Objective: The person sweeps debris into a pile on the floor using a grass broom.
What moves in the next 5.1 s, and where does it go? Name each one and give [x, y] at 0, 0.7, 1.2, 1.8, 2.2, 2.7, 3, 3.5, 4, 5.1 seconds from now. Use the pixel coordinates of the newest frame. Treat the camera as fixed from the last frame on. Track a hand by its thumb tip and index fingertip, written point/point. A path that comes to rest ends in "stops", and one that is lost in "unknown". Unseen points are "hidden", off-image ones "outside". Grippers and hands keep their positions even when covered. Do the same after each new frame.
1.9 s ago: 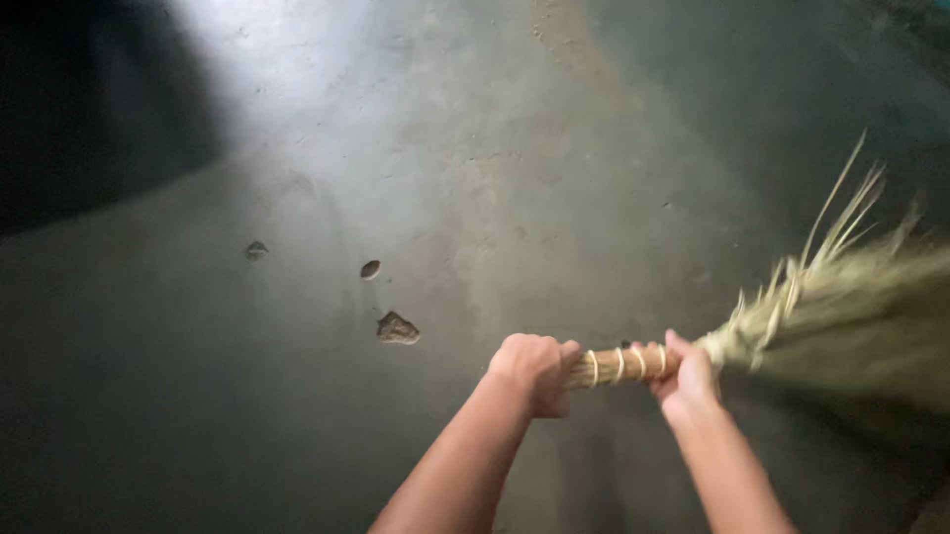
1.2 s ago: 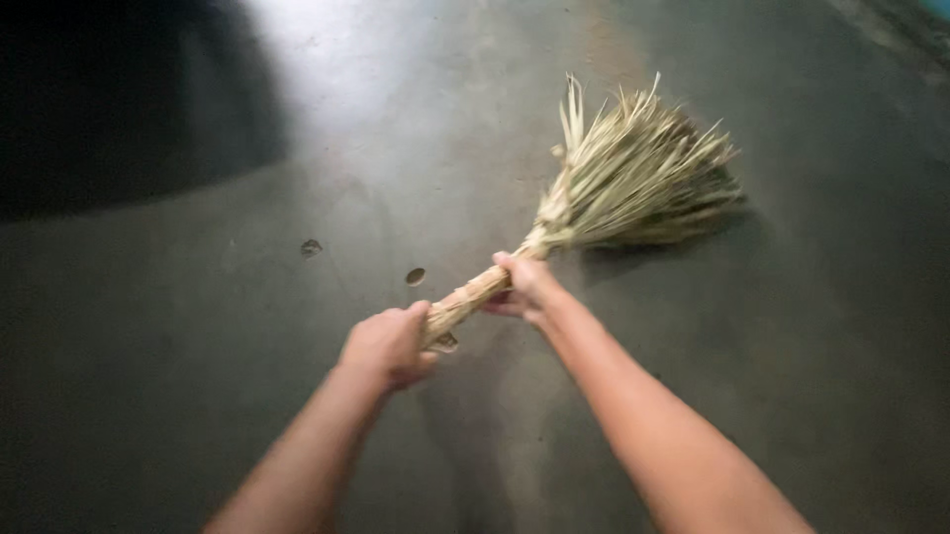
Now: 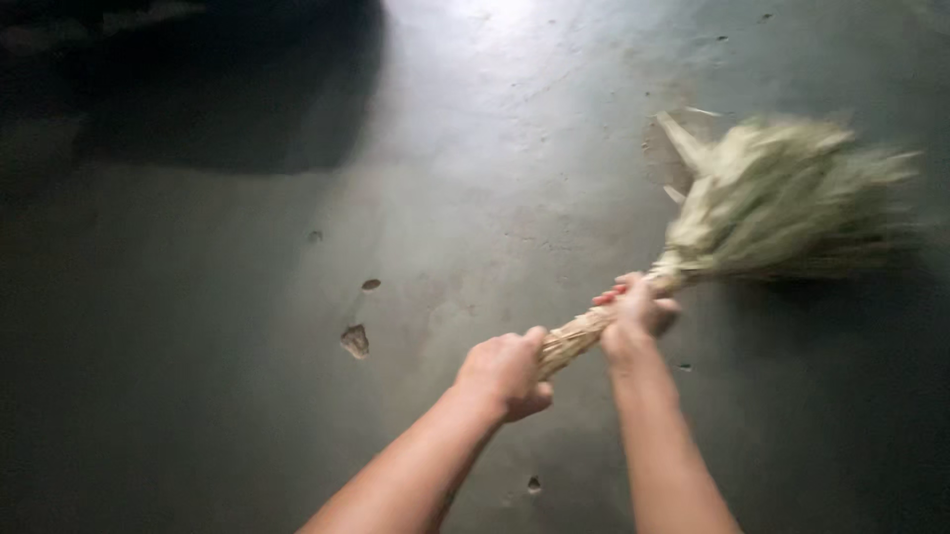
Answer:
grass broom: [698, 245] [883, 270] [696, 187] outside outside outside [795, 146] [795, 179] [702, 245] [753, 249]
left hand: [535, 386]/[531, 353] [715, 396]/[705, 362] [615, 356]/[588, 333] [874, 441]/[843, 379] [697, 374]/[706, 350] [787, 358]/[790, 339] [716, 334]/[719, 322] [673, 325]/[664, 303] [642, 356]/[648, 339] [564, 361]/[558, 352]
right hand: [624, 280]/[634, 286] [795, 296]/[801, 305] [639, 236]/[640, 239] [871, 356]/[852, 368] [896, 380]/[895, 391] [887, 294]/[899, 294] [778, 271]/[796, 271] [689, 280]/[698, 283] [602, 337]/[613, 341] [672, 257]/[672, 267]

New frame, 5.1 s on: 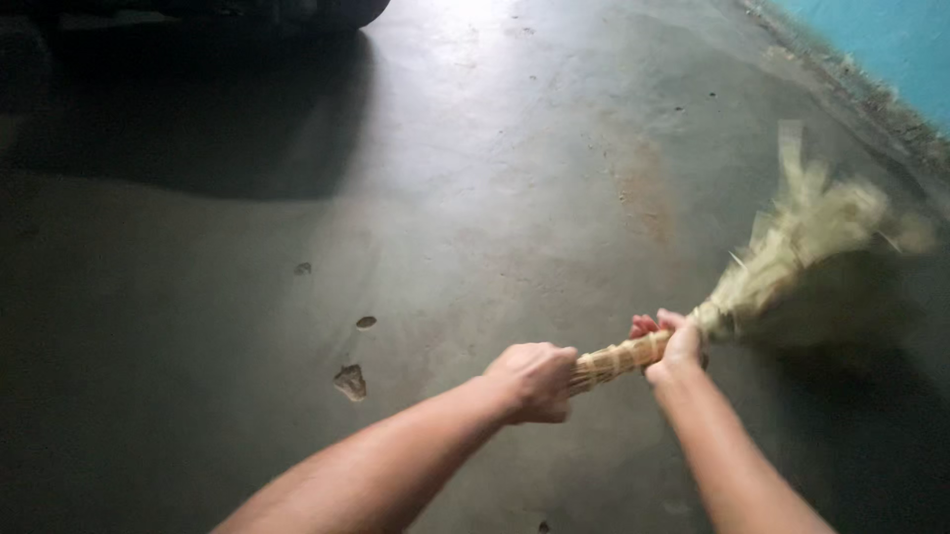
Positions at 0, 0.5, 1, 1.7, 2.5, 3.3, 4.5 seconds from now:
grass broom: [735, 301] [667, 375] [676, 243] [721, 242] [626, 221] [649, 230] [564, 323]
left hand: [564, 397]/[557, 388] [490, 430]/[497, 398] [644, 350]/[625, 364] [653, 314]/[641, 319] [557, 289]/[550, 282] [621, 288]/[609, 280] [537, 430]/[543, 413]
right hand: [658, 304]/[657, 312] [576, 388]/[605, 415] [651, 283]/[663, 281] [711, 302]/[722, 302] [627, 270]/[640, 262] [681, 270]/[691, 273] [632, 350]/[624, 346]

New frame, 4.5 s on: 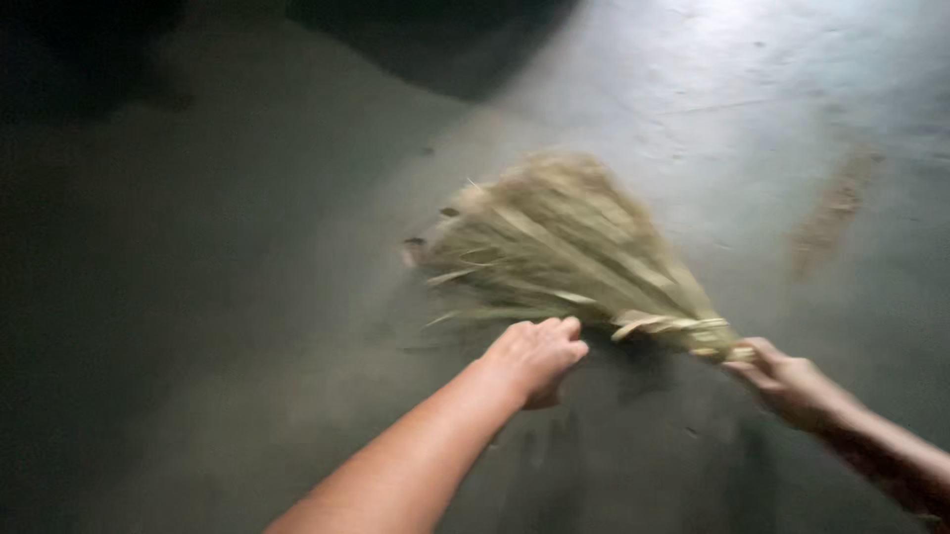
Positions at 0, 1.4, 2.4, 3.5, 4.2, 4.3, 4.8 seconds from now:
grass broom: [661, 311] [687, 411] [579, 348] hidden [671, 448] [723, 422] [824, 283]
left hand: [554, 376]/[568, 365] [594, 474]/[626, 449] [615, 446]/[624, 428] [631, 456]/[652, 429] outside/[755, 528] [785, 528]/[783, 499] [724, 447]/[722, 421]
right hand: [725, 373]/[721, 367] [807, 514]/[802, 484] [639, 402]/[651, 393] unknown

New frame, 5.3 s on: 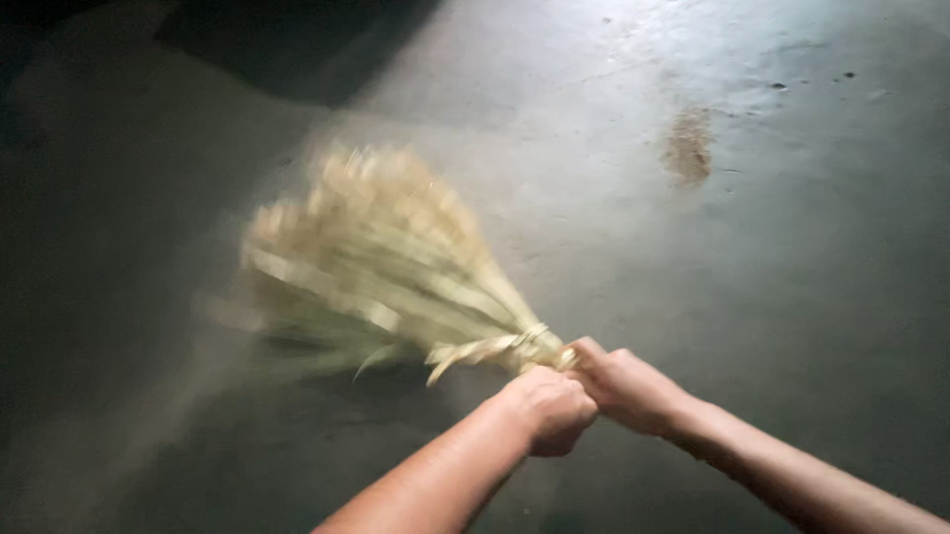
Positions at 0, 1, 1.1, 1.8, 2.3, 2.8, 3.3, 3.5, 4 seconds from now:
grass broom: [497, 326] [622, 242] [591, 236] [377, 231] [612, 196] [524, 171] [397, 213] [411, 191] [588, 166]
left hand: [563, 427]/[565, 427] [483, 361]/[486, 360] [492, 357]/[496, 355] [373, 330]/[385, 312] [507, 295]/[516, 268] [446, 307]/[448, 294] [393, 317]/[394, 301] [434, 274]/[427, 266] [559, 273]/[530, 281]
right hand: [574, 378]/[578, 359] [653, 283]/[664, 287] [628, 285]/[633, 293] [417, 250]/[431, 258] [627, 231]/[629, 250] [546, 221]/[557, 220] [434, 251]/[452, 265] [447, 223]/[467, 241] [569, 203]/[569, 227]

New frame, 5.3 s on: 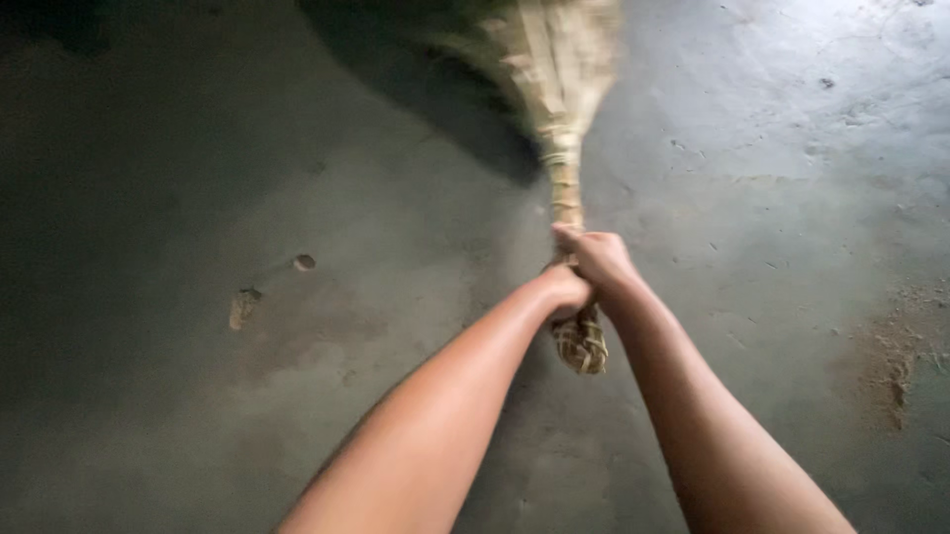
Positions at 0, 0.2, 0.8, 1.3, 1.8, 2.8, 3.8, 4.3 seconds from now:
grass broom: [561, 131] [695, 127] [635, 78] [468, 168] [630, 94] [674, 136] [764, 152] [450, 208]
left hand: [597, 276]/[584, 263] [637, 277]/[624, 263] [651, 292]/[626, 276] [549, 285]/[550, 276] [555, 277]/[565, 261] [590, 295]/[603, 283] [538, 311]/[554, 297] [515, 332]/[535, 310]
right hand: [562, 228]/[565, 250] [635, 210]/[632, 232] [643, 200]/[640, 216] [562, 262]/[584, 259] [649, 183]/[661, 218] [699, 274]/[692, 304] [742, 266]/[735, 295] [588, 347]/[598, 311]

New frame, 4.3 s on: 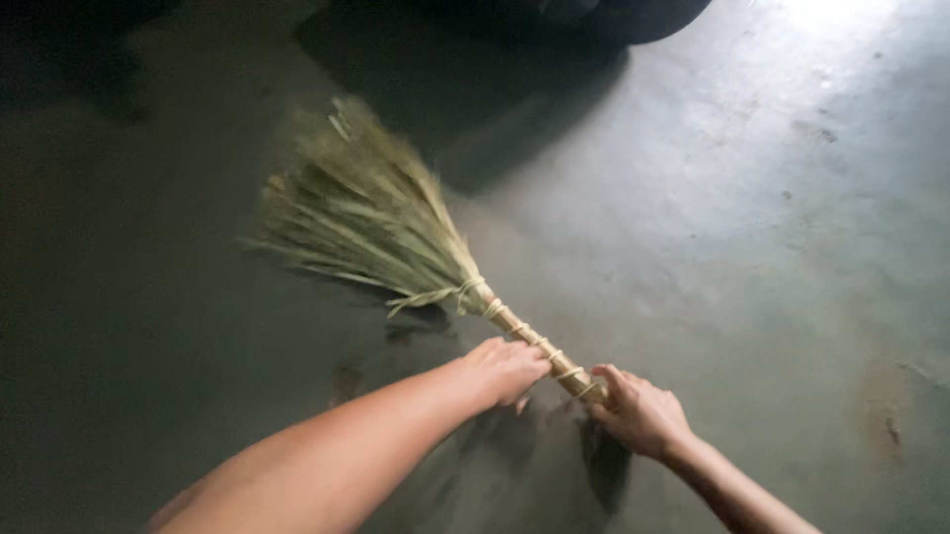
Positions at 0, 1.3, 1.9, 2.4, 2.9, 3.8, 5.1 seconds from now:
grass broom: [453, 279] [694, 184] [789, 208] [627, 338] [782, 243] outside outside
left hand: [520, 397]/[538, 375] [520, 375]/[536, 363] [558, 372]/[583, 360] [597, 431]/[639, 416] [710, 376]/[670, 351] [842, 452]/[890, 453] outside
right hand: [591, 409]/[597, 373] [705, 305]/[725, 281] [814, 388]/[837, 392] outside [808, 437]/[818, 447] outside outside

